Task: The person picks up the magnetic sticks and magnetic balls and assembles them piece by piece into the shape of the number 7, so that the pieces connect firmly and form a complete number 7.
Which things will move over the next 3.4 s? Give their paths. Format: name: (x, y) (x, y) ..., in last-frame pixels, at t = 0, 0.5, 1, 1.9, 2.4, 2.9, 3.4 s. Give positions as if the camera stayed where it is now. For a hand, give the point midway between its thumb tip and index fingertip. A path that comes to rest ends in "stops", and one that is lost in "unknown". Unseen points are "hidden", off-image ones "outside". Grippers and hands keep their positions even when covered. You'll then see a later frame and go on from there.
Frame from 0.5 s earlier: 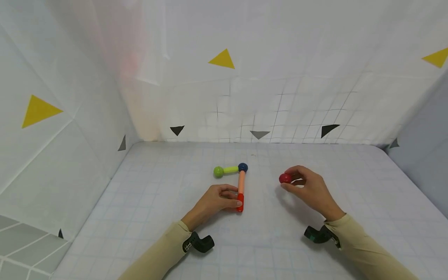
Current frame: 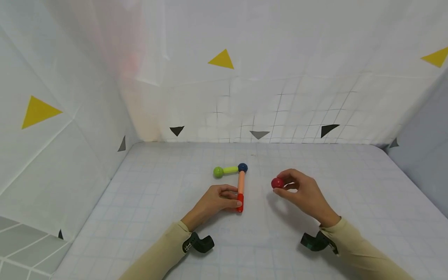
red magnetic ball: (277, 184) (270, 187) (267, 189) (250, 204) (244, 214) (241, 216) (240, 217)
right hand: (281, 186) (274, 188) (270, 190) (254, 207) (247, 217) (244, 218) (243, 219)

